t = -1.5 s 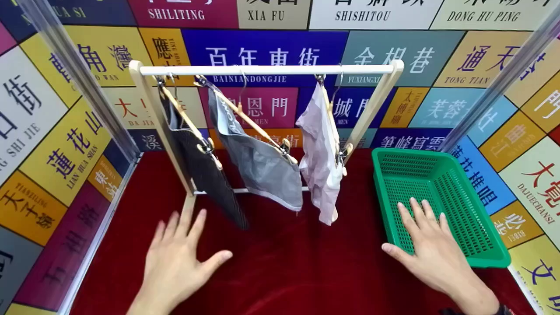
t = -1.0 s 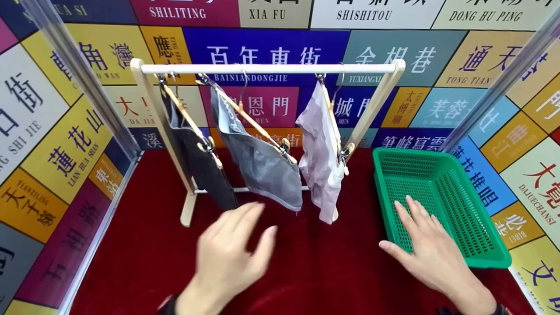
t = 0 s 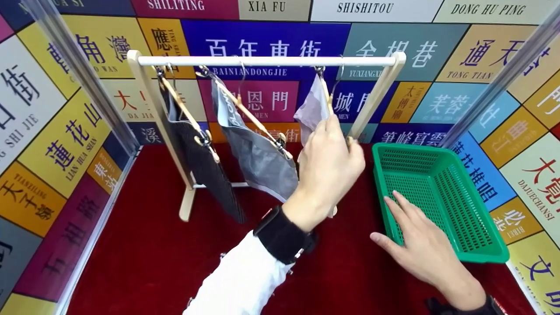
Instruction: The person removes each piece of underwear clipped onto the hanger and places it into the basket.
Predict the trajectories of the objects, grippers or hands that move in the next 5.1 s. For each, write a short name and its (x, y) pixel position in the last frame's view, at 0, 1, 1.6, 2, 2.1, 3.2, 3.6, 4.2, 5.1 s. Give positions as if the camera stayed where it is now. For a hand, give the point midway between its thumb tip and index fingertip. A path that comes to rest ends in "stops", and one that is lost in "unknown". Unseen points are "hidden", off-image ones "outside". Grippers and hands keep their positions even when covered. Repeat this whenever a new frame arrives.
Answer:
pale pink underwear: (312, 112) (343, 111) (327, 162) (321, 179) (319, 186) (315, 240) (313, 250) (315, 252) (307, 251)
wooden clip hanger: (330, 109) (334, 105) (328, 126) (324, 147) (320, 154) (315, 209) (314, 217) (313, 224) (309, 211)
left hand: (349, 125) (329, 132) (309, 161) (302, 180) (299, 186) (280, 225) (278, 228) (279, 230) (277, 210)
right hand: (383, 210) (388, 198) (392, 194) (395, 192) (395, 190) (387, 173) (381, 181) (385, 198) (379, 200)

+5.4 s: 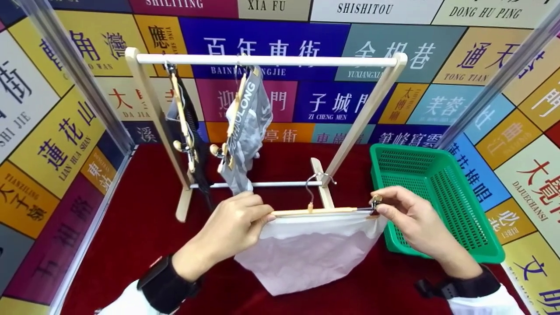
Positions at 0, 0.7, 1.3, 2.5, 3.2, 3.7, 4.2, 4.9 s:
pale pink underwear: (306, 250) (284, 258) (283, 259) (283, 257) (284, 256) (284, 257) (284, 257) (283, 263)
wooden clip hanger: (311, 211) (316, 207) (318, 210) (332, 211) (336, 213) (337, 213) stops
left hand: (279, 211) (284, 209) (286, 210) (286, 206) (287, 213) (289, 213) stops
right hand: (380, 199) (383, 188) (353, 201) (355, 207) (359, 209) (360, 209) (363, 210) (365, 211)

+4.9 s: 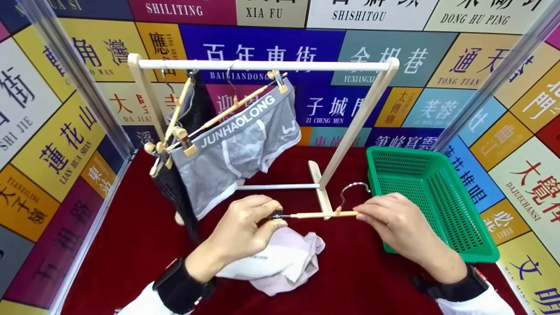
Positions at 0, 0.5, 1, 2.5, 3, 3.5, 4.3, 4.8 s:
wooden clip hanger: (337, 214) (339, 215) (337, 217) (322, 199) (315, 173) (307, 149) (317, 112) (318, 106)
left hand: (290, 214) (297, 213) (302, 219) (294, 212) (290, 195) (290, 172) (308, 132) (309, 124)
right hand: (361, 210) (362, 212) (359, 213) (362, 202) (343, 221) (327, 234) (318, 251) (316, 254)

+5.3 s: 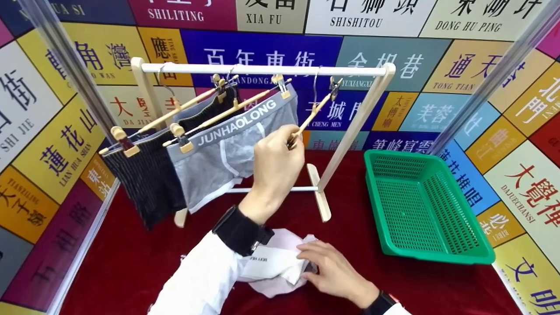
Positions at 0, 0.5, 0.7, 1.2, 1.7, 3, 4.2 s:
pale pink underwear: (279, 263) (277, 262) (277, 262) (278, 262) (282, 263) (287, 263) (292, 257)
wooden clip hanger: (314, 113) (304, 109) stops
left hand: (304, 130) (295, 136) (290, 140) (276, 182) (272, 241) (260, 292) (255, 226)
right hand: (306, 262) (302, 261) (302, 264) (303, 254) (318, 241) (341, 230) (349, 227)

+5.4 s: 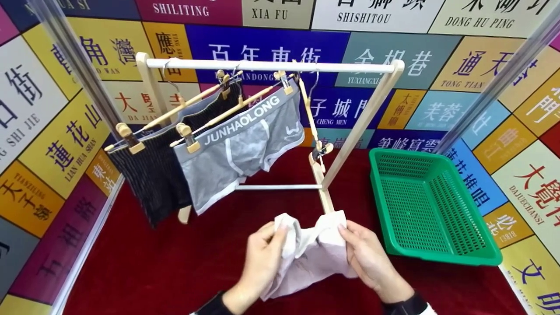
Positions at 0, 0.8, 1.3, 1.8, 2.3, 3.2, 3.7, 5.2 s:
pale pink underwear: (308, 254) (314, 258) (317, 257) (316, 257) (325, 252) (335, 260) (326, 256) (321, 252)
left hand: (296, 223) (321, 223) (321, 227) (308, 225) (313, 228) (322, 236) (307, 215) (319, 215)
right hand: (340, 220) (327, 221) (331, 223) (341, 220) (351, 218) (361, 219) (362, 221) (364, 225)

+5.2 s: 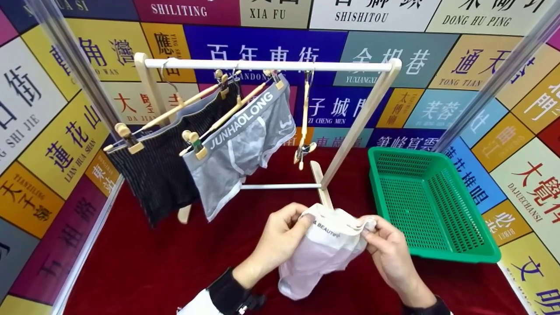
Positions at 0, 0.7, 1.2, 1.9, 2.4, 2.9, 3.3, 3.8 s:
pale pink underwear: (320, 250) (323, 268) (326, 267) (357, 259) (399, 214) (422, 220) stops
left hand: (318, 214) (336, 221) (335, 228) (327, 248) (317, 240) (305, 247) (296, 252) (292, 253)
right hand: (363, 223) (347, 238) (338, 238) (376, 216) (428, 186) (457, 197) (460, 207) (464, 209)

